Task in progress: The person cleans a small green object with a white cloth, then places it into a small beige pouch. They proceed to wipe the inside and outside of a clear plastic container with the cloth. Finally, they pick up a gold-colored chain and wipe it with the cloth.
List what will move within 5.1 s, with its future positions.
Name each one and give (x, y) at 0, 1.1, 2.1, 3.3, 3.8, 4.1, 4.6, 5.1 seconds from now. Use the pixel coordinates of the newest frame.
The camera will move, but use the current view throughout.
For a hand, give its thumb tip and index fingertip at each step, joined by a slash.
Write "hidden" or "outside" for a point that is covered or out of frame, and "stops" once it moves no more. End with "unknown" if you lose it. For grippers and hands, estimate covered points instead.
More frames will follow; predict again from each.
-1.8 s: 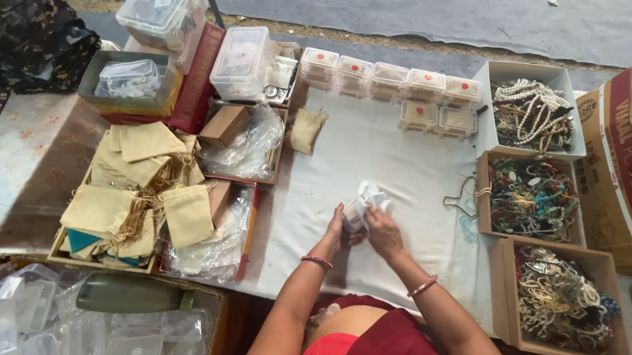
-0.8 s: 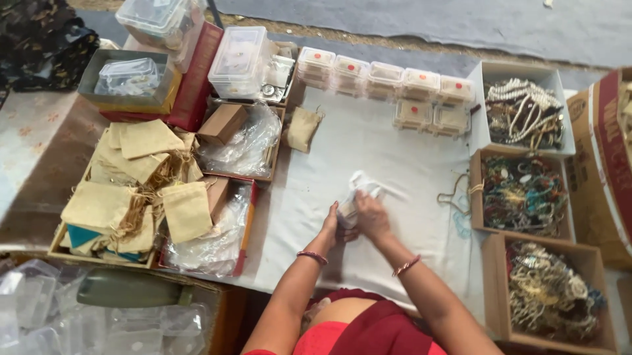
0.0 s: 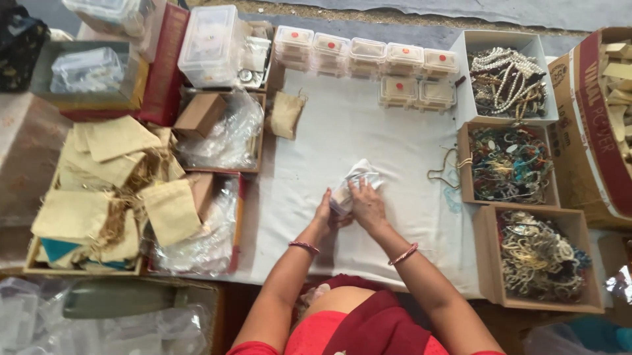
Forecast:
small clear plastic container: (342, 203) (346, 196) (358, 188) (360, 190) (344, 194) (361, 190) stops
white wiping cloth: (362, 177) (369, 176) (342, 189) (343, 190) (366, 170) (345, 192) (343, 182) (354, 188)
left hand: (329, 189)/(349, 199) (328, 187)/(352, 199) (338, 207)/(324, 179) (337, 205)/(328, 179) (348, 210)/(330, 178) (338, 207)/(329, 178) (343, 208)/(328, 178) (345, 210)/(330, 178)
right hand: (354, 203)/(351, 180) (358, 192)/(360, 182) (329, 210)/(333, 196) (329, 218)/(334, 202) (341, 203)/(358, 176) (340, 223)/(338, 205) (333, 210)/(335, 192) (334, 228)/(348, 195)

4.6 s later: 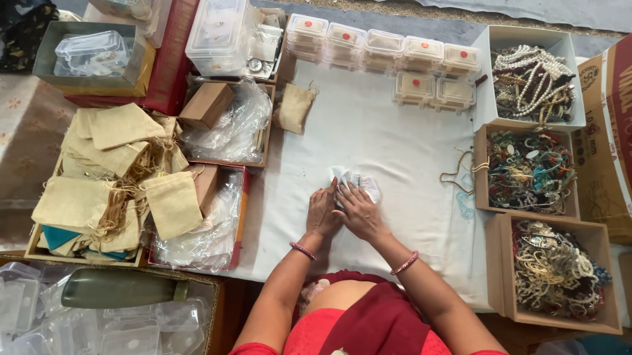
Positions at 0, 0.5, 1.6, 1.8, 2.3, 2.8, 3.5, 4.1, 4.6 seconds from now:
small clear plastic container: (365, 188) (362, 191) (353, 194) (357, 194) hidden hidden (342, 193) (353, 194) (361, 189)
white wiping cloth: (349, 181) (360, 189) (379, 170) (387, 183) (360, 176) (357, 175) (365, 170) (374, 175) (352, 187)
right hand: (336, 210)/(339, 191) (336, 229)/(353, 196) (358, 196)/(367, 179) (360, 209)/(376, 192) (335, 205)/(341, 179) (339, 195)/(344, 177) (339, 204)/(359, 175) (368, 216)/(370, 185) (338, 232)/(341, 200)

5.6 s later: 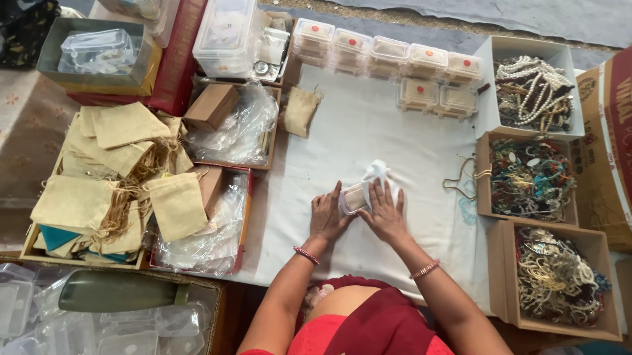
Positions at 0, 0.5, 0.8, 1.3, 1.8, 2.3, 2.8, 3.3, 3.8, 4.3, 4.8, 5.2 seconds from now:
small clear plastic container: (354, 199) (346, 197) (349, 198) (354, 199) (351, 199) (348, 199) (353, 197) (358, 194) (413, 146) (456, 103) (462, 103) (462, 103)
white wiping cloth: (376, 175) (363, 171) (359, 176) (378, 184) (355, 178) (367, 190) (353, 177) (389, 163) (422, 171) stops
dark red bead strand: (483, 88) (483, 88) (483, 88) (483, 88) (483, 88) (483, 88) (483, 88) (483, 88) (483, 88) (495, 84) (506, 80) (515, 77)
left hand: (357, 217)/(337, 182) (355, 214)/(336, 180) (349, 210)/(335, 180) (357, 217)/(337, 181) (353, 214)/(336, 181) (352, 215)/(335, 180) (347, 208)/(333, 180) (355, 214)/(335, 179) (352, 212)/(341, 186) (354, 211)/(347, 194) stops
right hand: (357, 211)/(369, 183) (346, 206)/(353, 178) (337, 209)/(351, 180) (369, 218)/(369, 197) (342, 217)/(344, 187) (341, 224)/(364, 196) (335, 217)/(343, 185) (365, 191)/(381, 164) (418, 161)/(418, 135) (463, 114)/(464, 90) (485, 95)/(480, 94) (535, 75)/(537, 72)

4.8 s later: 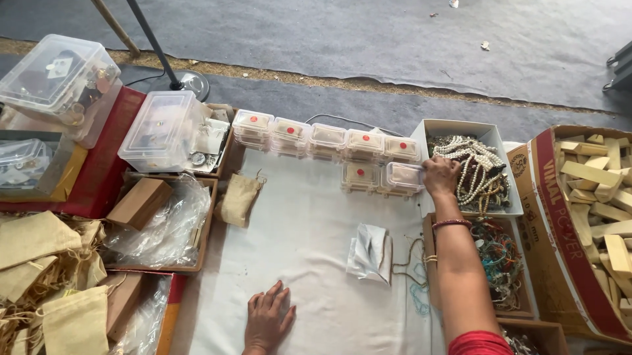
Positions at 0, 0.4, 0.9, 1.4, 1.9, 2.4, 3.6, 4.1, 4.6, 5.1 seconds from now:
white wiping cloth: (370, 253) (370, 253) (370, 253) (370, 253) (370, 253) (365, 246) (332, 282) (292, 299) (323, 297) (328, 268)
gold-colored chain: (408, 264) (408, 264) (408, 264) (398, 266) (353, 318) (311, 325) (300, 306) (271, 309) (286, 307) (302, 304)
dark red bead strand: (439, 161) (448, 156) (469, 162) stops
left hand: (292, 309)/(286, 288) (292, 308)/(284, 288) (292, 308)/(284, 290) (291, 307)/(284, 288) (287, 306)/(279, 287) (292, 339)/(290, 314) (274, 309)/(267, 303) (270, 309)/(265, 309) (293, 304)/(296, 298) (277, 295)/(279, 293)
right hand: (426, 168)/(421, 166) (469, 152)/(470, 148) (407, 183)/(399, 172) (400, 241)/(400, 232) (317, 319)/(312, 303) (343, 271)/(344, 264) (335, 304)/(342, 307) (303, 320)/(283, 309) (331, 319)/(309, 304) (328, 287)/(322, 278)

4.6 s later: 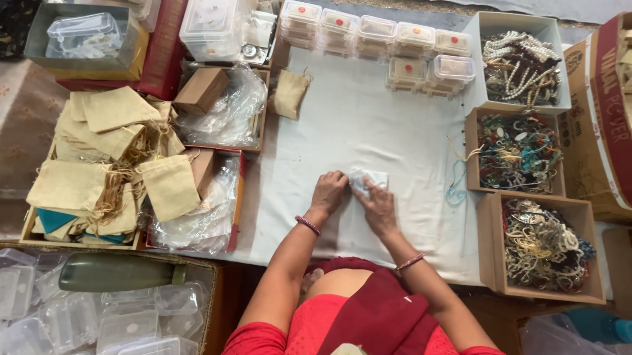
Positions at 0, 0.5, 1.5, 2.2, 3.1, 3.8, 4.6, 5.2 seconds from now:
white wiping cloth: (369, 181) (374, 158) (364, 162) (372, 158) (369, 159) (368, 157) (355, 161) (376, 160)
gold-colored chain: (337, 188) (350, 187) (340, 177) (343, 176) (342, 175) (337, 175) (341, 176) (344, 173)
left hand: (342, 186)/(345, 181) (328, 179)/(330, 178) (320, 188)/(325, 180) (320, 188)/(325, 172) (317, 189)/(325, 170) (318, 190)/(323, 173) stops
right hand: (376, 199)/(357, 185) (373, 173)/(368, 166) (364, 179)/(362, 175) (372, 177)/(366, 170) (372, 173)/(362, 163) (363, 167)/(370, 162) (359, 175)/(346, 159) (373, 174)/(364, 160)

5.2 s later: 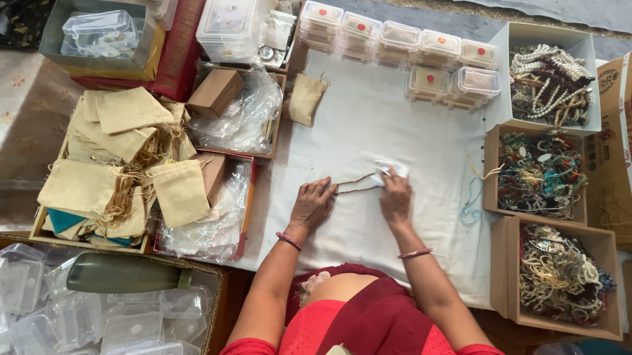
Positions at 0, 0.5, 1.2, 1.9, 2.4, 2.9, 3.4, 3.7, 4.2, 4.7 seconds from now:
white wiping cloth: (391, 172) (392, 171) (391, 173) (389, 176) (356, 182) (347, 182) (394, 170) (349, 184) (365, 174) (396, 176)
gold-colored chain: (357, 184) (354, 186) (355, 185) (354, 186) (365, 181) (368, 181) (360, 184) (371, 183) (353, 187) (361, 187)
right hand: (387, 187)/(379, 172) (391, 188)/(382, 170) (384, 189)/(385, 172) (392, 191)/(385, 173) (361, 198)/(352, 181) (350, 197)/(347, 180) (385, 188)/(387, 173) (357, 198)/(351, 184) (365, 192)/(363, 175) (392, 191)/(389, 176)

